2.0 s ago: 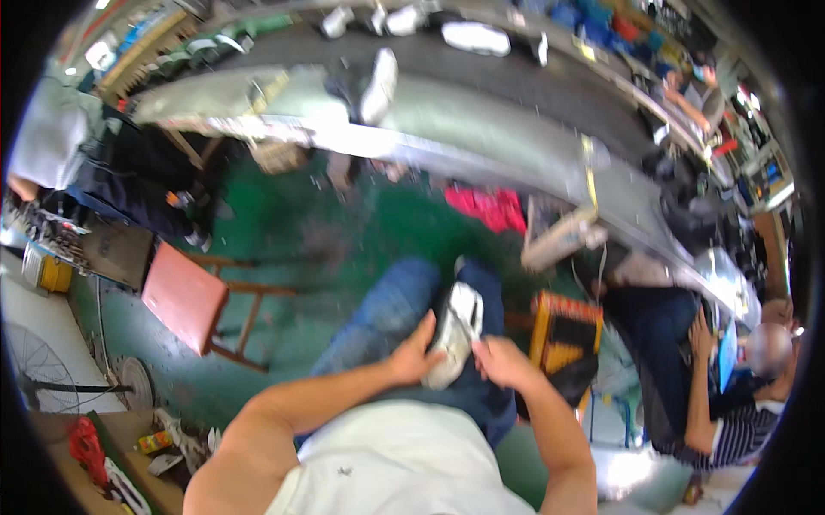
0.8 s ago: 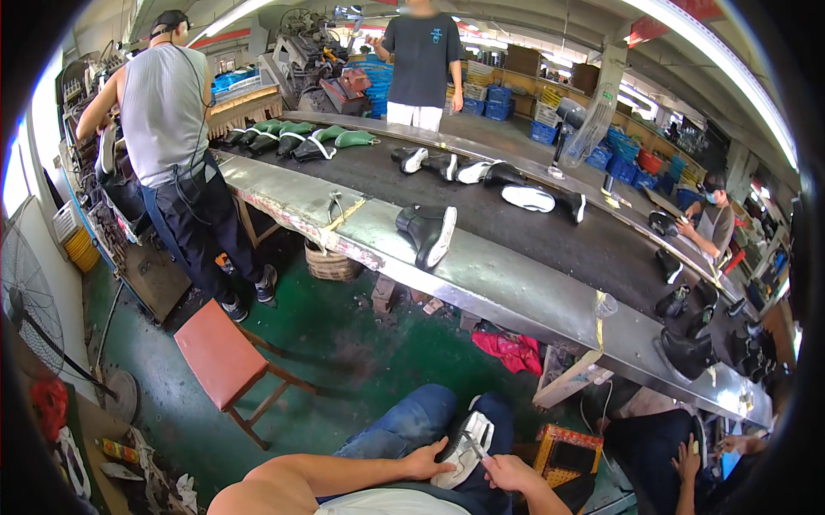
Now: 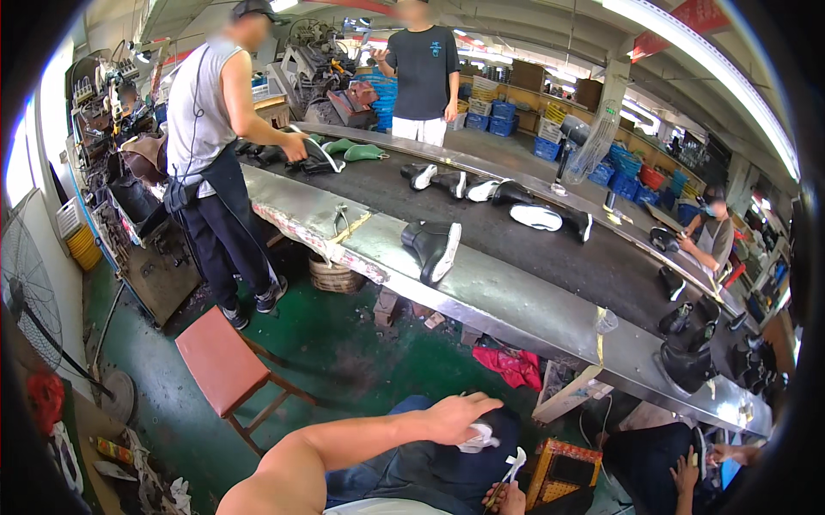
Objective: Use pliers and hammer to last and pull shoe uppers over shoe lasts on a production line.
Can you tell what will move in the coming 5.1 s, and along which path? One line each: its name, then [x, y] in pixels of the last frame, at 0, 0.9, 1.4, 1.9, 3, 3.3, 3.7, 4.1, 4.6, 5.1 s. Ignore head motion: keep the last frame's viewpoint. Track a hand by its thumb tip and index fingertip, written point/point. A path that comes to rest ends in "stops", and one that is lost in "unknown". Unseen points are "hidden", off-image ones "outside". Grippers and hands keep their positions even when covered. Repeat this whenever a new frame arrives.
black ankle boot on a green last: [478, 435] [477, 454] [484, 464] [478, 460] [486, 459] [488, 462] [469, 458] [475, 456] stops
metal lasting pliers: [512, 474] [499, 479] [494, 467] [491, 479] [498, 481] [501, 477] [481, 472] [494, 468] [488, 473] [503, 444]
left hand: [473, 434]/[499, 404] [465, 459]/[462, 449] [469, 462]/[458, 466] [467, 470]/[466, 441] [466, 468]/[465, 468] [467, 462]/[469, 462] [464, 447]/[467, 442] [471, 454]/[464, 431] [470, 457]/[485, 435] [474, 460]/[489, 444]
right hand: [514, 480]/[491, 488] [494, 500]/[494, 500] [490, 488]/[490, 481] [492, 496]/[484, 493] [507, 504]/[510, 486] [511, 496]/[516, 491] [481, 487]/[487, 489] [494, 481]/[498, 479] [483, 482]/[474, 484] [504, 453]/[503, 468]

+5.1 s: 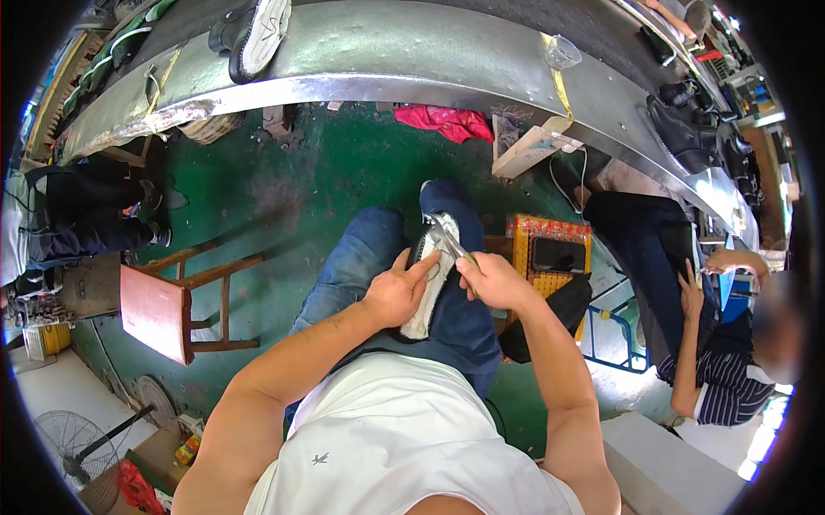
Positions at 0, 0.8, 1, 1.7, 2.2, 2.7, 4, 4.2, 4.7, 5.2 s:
black ankle boot on a green last: [429, 276] [426, 279] [426, 277] [393, 231] [343, 113] outside outside stops
black ankle boot on a green last: [254, 37] [254, 37] [254, 37] [254, 37] [254, 37] [254, 37] [256, 56] [350, 209] [410, 281] [392, 293]
metal lasting pliers: [455, 248] [447, 276] [445, 282] [475, 286] [473, 287] [466, 256] [457, 248] [465, 251] [467, 275] [430, 295]
left hand: [424, 279]/[436, 251] [417, 310]/[399, 258] [419, 302]/[402, 254] [366, 202]/[419, 212] [294, 90]/[371, 85] [405, 37]/[373, 8] [253, 84]/[244, 78] [352, 248]/[327, 199] [428, 238]/[420, 210] [387, 263]/[394, 225]
right hand: [458, 263]/[466, 281] [454, 298]/[462, 303] [452, 300]/[458, 311] [480, 292]/[464, 302] [479, 292]/[464, 302] [469, 268]/[457, 281] [456, 261]/[447, 269] [461, 260]/[452, 265] [462, 300]/[458, 295] [435, 335]/[424, 326]

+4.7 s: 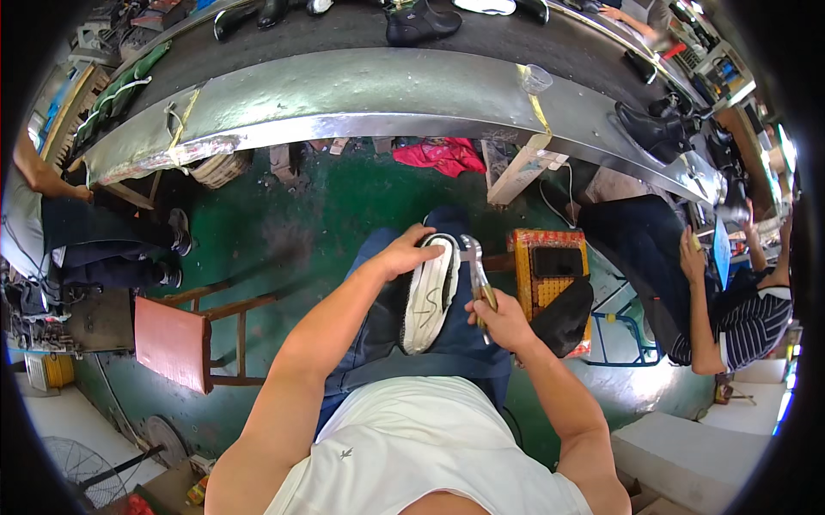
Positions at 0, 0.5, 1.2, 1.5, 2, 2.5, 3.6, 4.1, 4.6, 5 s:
black ankle boot on a green last: [428, 294] [416, 299] [413, 303] [415, 300] [419, 298] [425, 296] [426, 281] [400, 295] stops
metal lasting pliers: [480, 282] [450, 297] [445, 299] [461, 297] [449, 273] [457, 313] [485, 295] [483, 291] [471, 294] [467, 291]
left hand: [441, 252]/[431, 230] [409, 271]/[411, 239] [406, 268]/[407, 244] [411, 261]/[414, 241] [416, 270]/[414, 245] [408, 311]/[419, 273] [422, 313]/[401, 266] [390, 321]/[386, 268] stops
right hand: [477, 305]/[472, 302] [458, 332]/[446, 327] [456, 322]/[459, 316] [464, 326]/[464, 332] [458, 294]/[462, 305] [471, 338]/[470, 320] [490, 331]/[487, 325] [512, 308]/[503, 281] [504, 295]/[492, 272] [505, 288]/[501, 281]

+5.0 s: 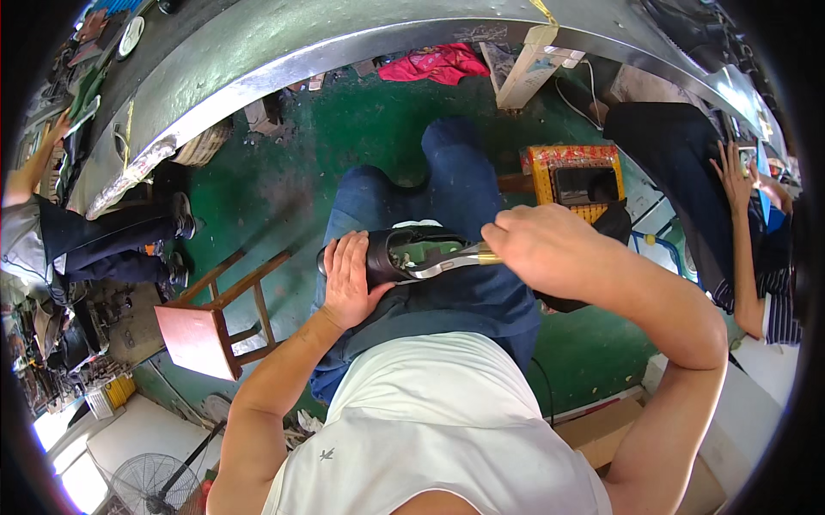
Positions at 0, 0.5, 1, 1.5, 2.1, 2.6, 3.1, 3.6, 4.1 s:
black ankle boot on a green last: [392, 255] [389, 259] [411, 261] [416, 262] [408, 252] [408, 251] [403, 255] [413, 253] [412, 246]
metal lasting pliers: [462, 259] [435, 251] [484, 286] [511, 299] [542, 276] [502, 228] [472, 231] [478, 276] [554, 336]
left hand: [389, 284]/[367, 236] [391, 290]/[369, 233] [404, 288]/[381, 236] [406, 289]/[385, 235] [401, 279]/[381, 229] [402, 276]/[380, 228] unknown
right hand: [511, 251]/[507, 240] [497, 255]/[490, 243] [549, 296]/[543, 285] [577, 321]/[574, 309] [592, 297]/[576, 271] [485, 292]/[506, 249] [469, 265]/[482, 231] [511, 286]/[500, 259] [553, 351]/[550, 308]

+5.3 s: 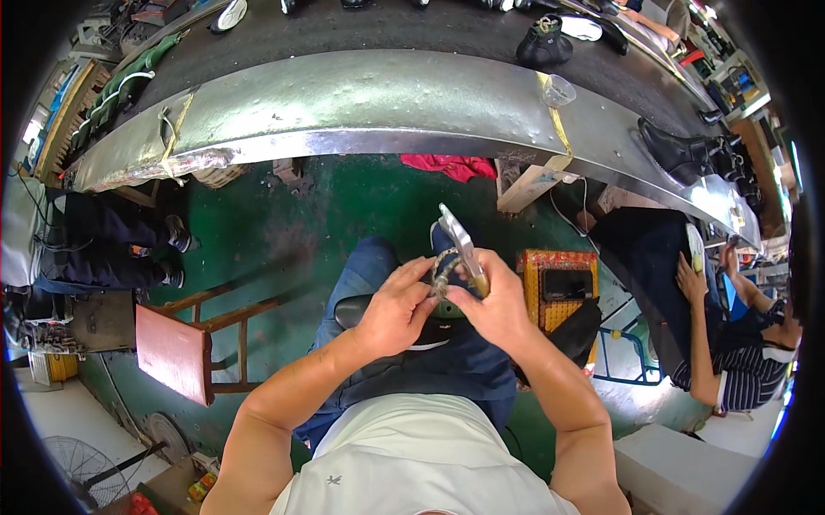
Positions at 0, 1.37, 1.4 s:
metal lasting pliers: [464, 250] [450, 249] [447, 254]
left hand: [434, 303]/[435, 293] [409, 341]/[407, 294] [408, 341]/[406, 295]
right hand: [447, 289]/[461, 262] [446, 297]/[449, 276] [446, 300]/[450, 281]

